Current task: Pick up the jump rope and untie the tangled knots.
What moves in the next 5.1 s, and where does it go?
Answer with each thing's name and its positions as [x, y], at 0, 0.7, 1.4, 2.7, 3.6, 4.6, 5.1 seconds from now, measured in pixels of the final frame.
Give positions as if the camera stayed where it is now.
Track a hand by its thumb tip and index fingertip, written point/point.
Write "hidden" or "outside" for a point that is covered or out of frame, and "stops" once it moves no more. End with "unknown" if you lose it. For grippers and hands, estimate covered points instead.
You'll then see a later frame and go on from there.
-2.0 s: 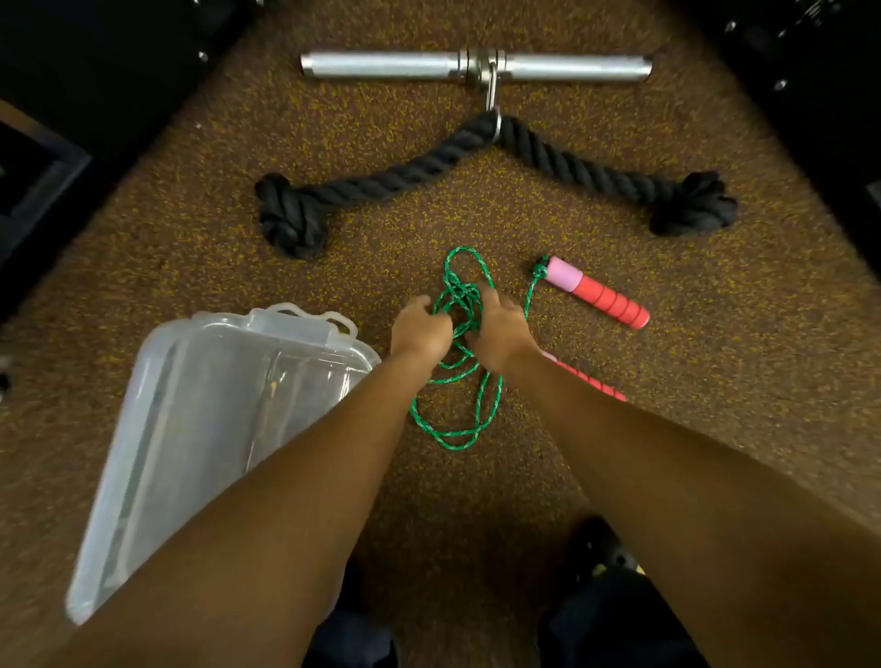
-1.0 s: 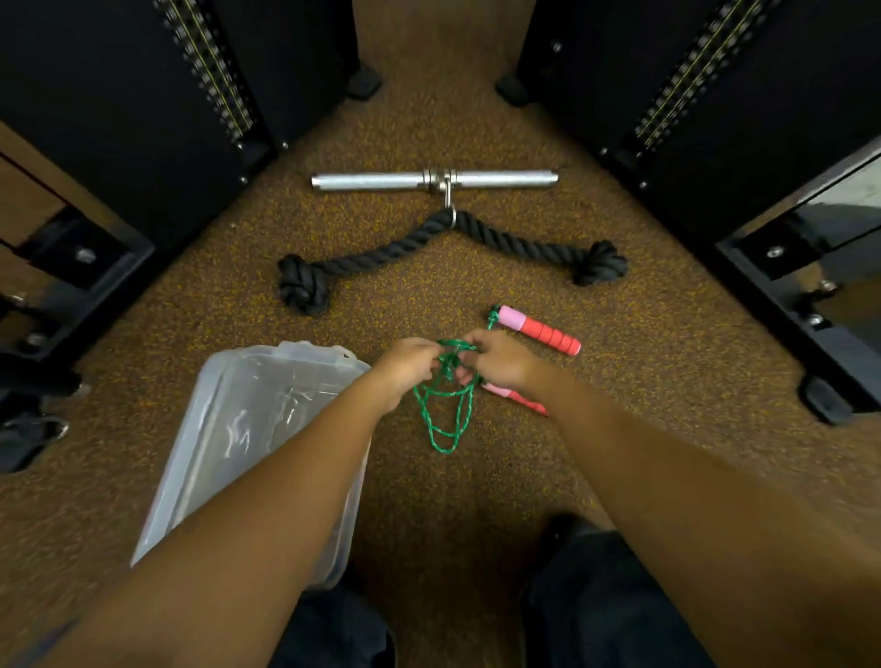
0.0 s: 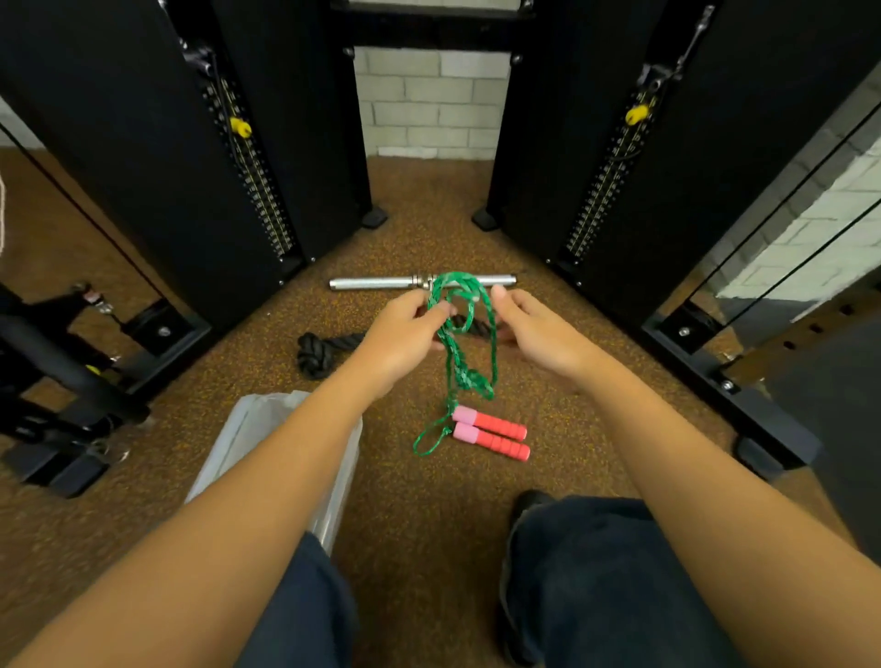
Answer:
green jump rope with red and pink handles: [465, 369] [460, 350] [434, 364] [446, 368] [436, 382] [448, 365] [440, 382]
left hand: [446, 300]/[457, 306] [434, 279]/[441, 294] [458, 305]/[460, 316] [414, 241]/[426, 266] [424, 316]/[427, 334] [432, 269]/[445, 265] [352, 245]/[354, 238]
right hand: [483, 285]/[474, 311] [462, 318]/[458, 324] [461, 296]/[459, 307] [448, 324]/[449, 328] [525, 292]/[523, 302] [458, 359]/[436, 342] [485, 385]/[506, 391]

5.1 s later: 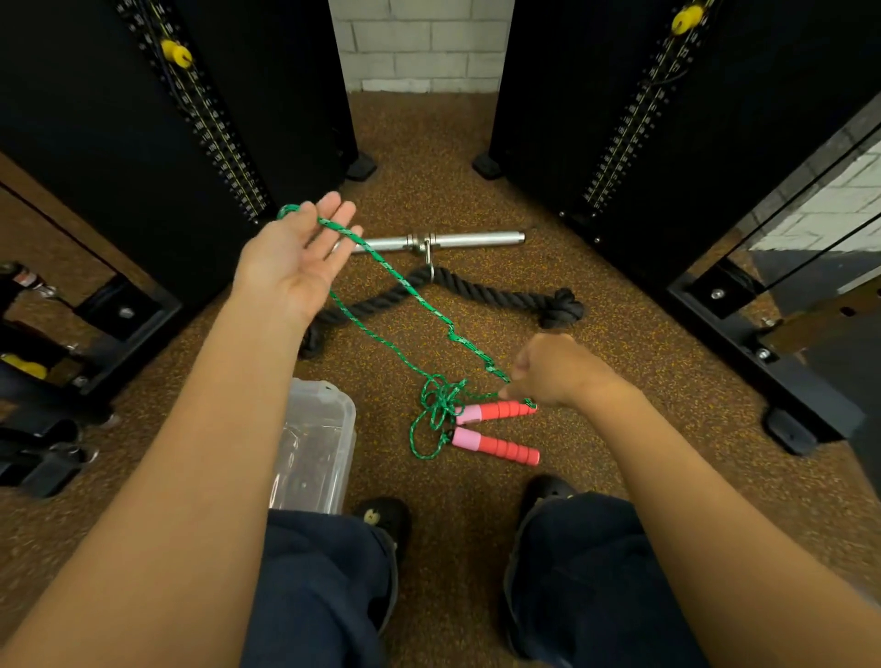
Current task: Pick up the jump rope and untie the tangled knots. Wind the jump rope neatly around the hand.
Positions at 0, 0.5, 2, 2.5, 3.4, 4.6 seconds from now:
left hand: [321, 213]/[322, 203] [470, 244]/[469, 247] [442, 295]/[464, 307] [442, 232]/[458, 237] [432, 359]/[438, 377] [463, 282]/[489, 283]
right hand: [498, 384]/[523, 388] [447, 286]/[442, 281] [453, 311]/[445, 326] [454, 373]/[429, 356] [525, 233]/[501, 236] [493, 290]/[485, 251]

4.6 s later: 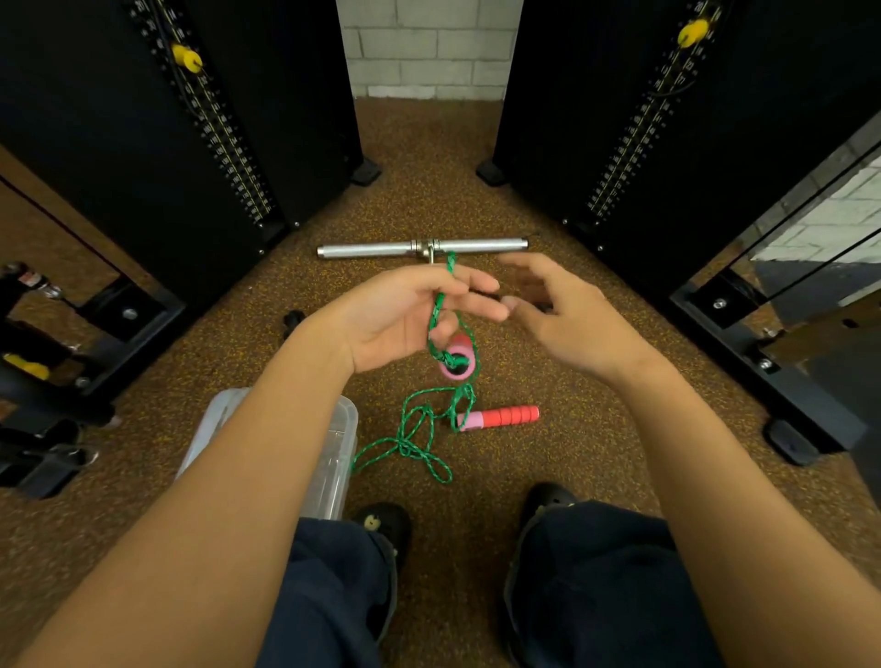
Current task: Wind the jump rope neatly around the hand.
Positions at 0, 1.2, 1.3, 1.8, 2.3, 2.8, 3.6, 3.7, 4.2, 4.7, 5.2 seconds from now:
green jump rope with red and pink handles: [457, 386] [419, 325] [419, 344] [464, 340] [439, 332] [429, 366] [456, 338] [448, 337] [430, 347] [450, 327] [439, 344]
left hand: [471, 291]/[497, 292] [412, 215]/[461, 229] [453, 248]/[489, 280] [503, 251]/[525, 386] [401, 193]/[453, 174] [489, 244]/[505, 351] [448, 210]/[506, 210] [437, 210]/[483, 191] [472, 273]/[483, 244] [494, 247]/[501, 355] [480, 263]/[536, 304]
right hand: [500, 299]/[492, 259] [431, 331]/[448, 350] [436, 322]/[432, 328] [482, 272]/[511, 306] [444, 315]/[450, 355] [459, 308]/[463, 319] [458, 312]/[468, 331] [458, 324]/[460, 335] [453, 308]/[463, 307] [465, 279]/[469, 281] [469, 300]/[457, 296]

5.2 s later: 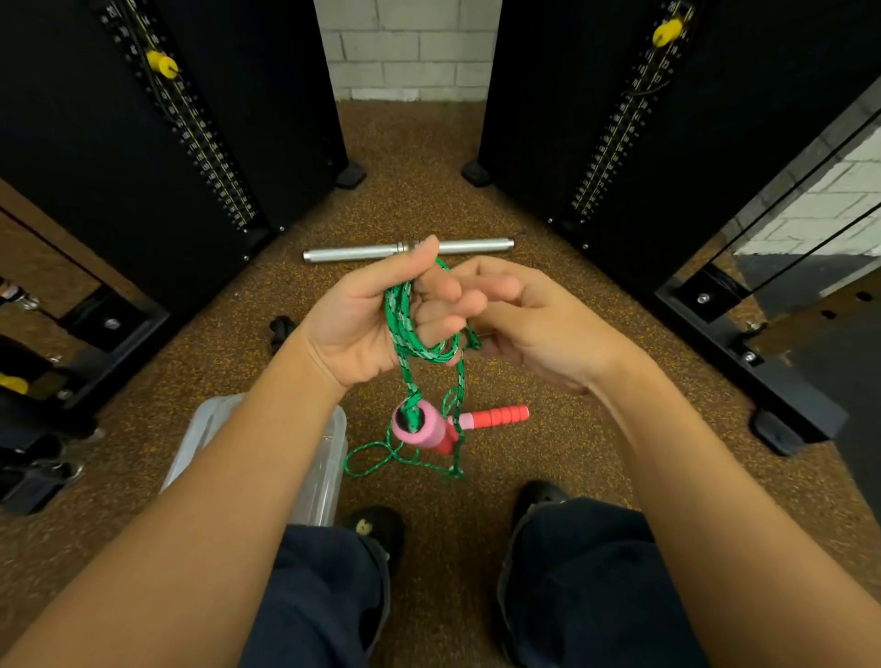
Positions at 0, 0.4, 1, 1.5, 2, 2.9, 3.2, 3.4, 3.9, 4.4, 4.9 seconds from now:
green jump rope with red and pink handles: [417, 347] [411, 351] [387, 322] [407, 314] [435, 326] [408, 319] [446, 341] [435, 323] [401, 313] [407, 289] [444, 329]
left hand: [456, 266]/[511, 305] [438, 224]/[497, 204] [360, 191]/[409, 171] [418, 226]/[453, 222] [488, 265]/[485, 370] [404, 208]/[475, 277] [468, 249]/[488, 378] [481, 252]/[456, 345] [405, 211]/[400, 253] [382, 196]/[418, 198] [480, 253]/[467, 365]
right hand: [447, 303]/[434, 299] [441, 295]/[437, 293] [459, 298]/[469, 285] [431, 330]/[426, 318] [446, 309]/[475, 286] [407, 328]/[419, 334] [445, 302]/[475, 303] [468, 271]/[483, 296] [500, 242]/[500, 265] [458, 332]/[461, 321] [452, 318]/[480, 308]

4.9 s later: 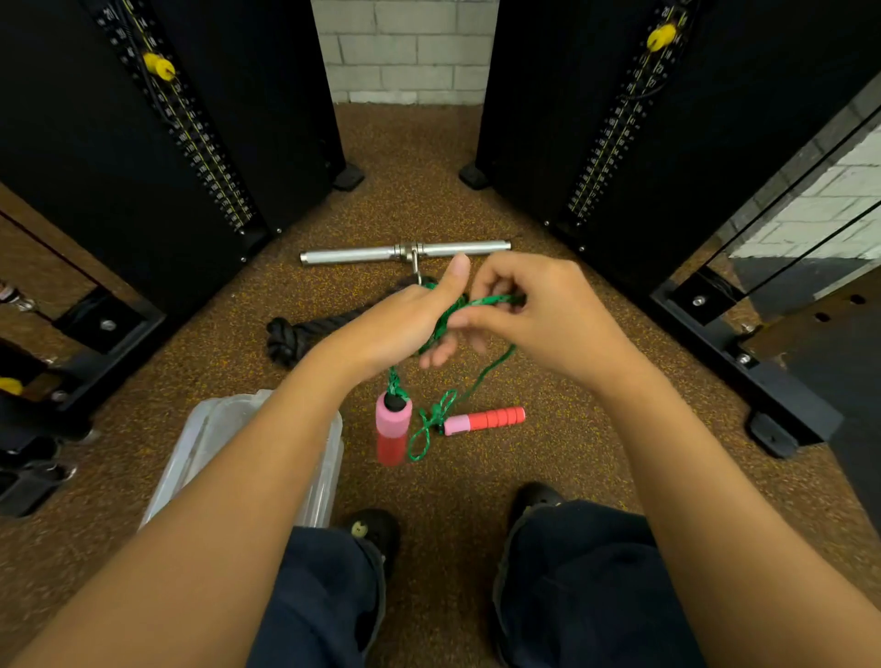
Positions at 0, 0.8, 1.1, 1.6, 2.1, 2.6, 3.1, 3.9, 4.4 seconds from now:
green jump rope with red and pink handles: [438, 331] [413, 298] [415, 267] [442, 319] [411, 288] [445, 337] [410, 291] [426, 329] [445, 358]
left hand: [473, 255]/[460, 366] [395, 214]/[443, 201] [459, 254]/[483, 291] [494, 259]/[467, 347] [412, 220]/[447, 216] [470, 253]/[477, 370] [396, 203]/[416, 224] [477, 275]/[453, 359] [469, 232]/[440, 304]
right hand: [445, 319]/[473, 310] [440, 326]/[433, 331] [433, 326]/[445, 324] [480, 267]/[484, 277] [426, 335]/[431, 343] [466, 281]/[484, 277] [453, 325]/[456, 344] [449, 314]/[470, 313] [465, 261]/[408, 299]

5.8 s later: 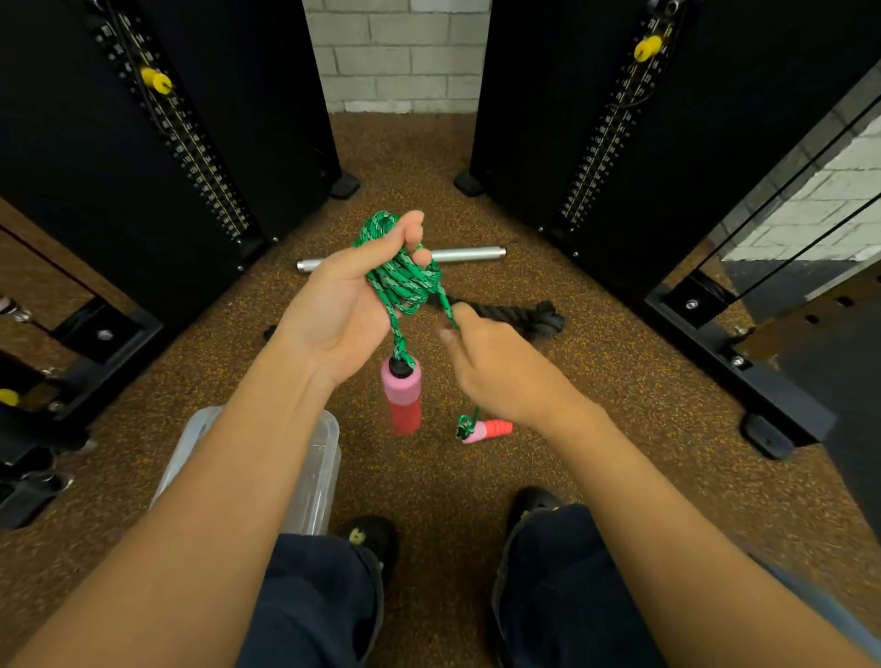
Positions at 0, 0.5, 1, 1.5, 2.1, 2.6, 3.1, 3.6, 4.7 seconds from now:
green jump rope with red and pink handles: [402, 287] [426, 275] [452, 374] [425, 301] [429, 279] [454, 353] [449, 343] [431, 339] [479, 311]
left hand: [406, 231]/[431, 211] [451, 276]/[465, 262] [480, 316]/[465, 363] [414, 236]/[430, 247] [450, 260]/[454, 313] [473, 262]/[450, 336] [451, 256]/[425, 322] [441, 229]/[429, 306] [429, 290]/[449, 291]
right hand: [438, 329]/[448, 340] [433, 330]/[430, 325] [463, 296]/[487, 297] [445, 331]/[442, 356] [441, 313]/[438, 322] [451, 290]/[473, 297] [462, 266]/[433, 285] [432, 293]/[420, 305] [492, 258]/[476, 284]

